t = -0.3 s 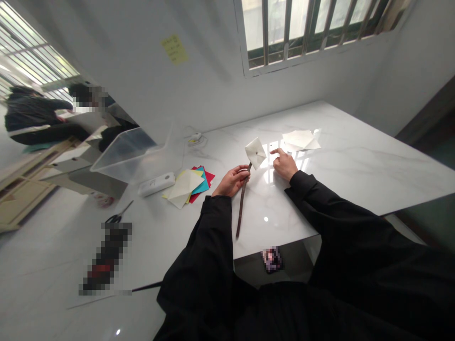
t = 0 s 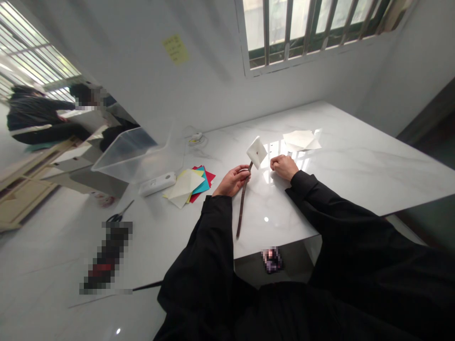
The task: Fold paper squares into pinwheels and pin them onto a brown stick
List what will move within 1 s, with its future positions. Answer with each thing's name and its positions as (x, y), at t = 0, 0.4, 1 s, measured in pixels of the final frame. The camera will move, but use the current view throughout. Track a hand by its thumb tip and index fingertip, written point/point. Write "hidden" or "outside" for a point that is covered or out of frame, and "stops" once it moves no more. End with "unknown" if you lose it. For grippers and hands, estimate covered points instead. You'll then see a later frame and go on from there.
right hand: (276, 167)/(271, 171) (279, 162)/(271, 156) (278, 162)/(270, 160)

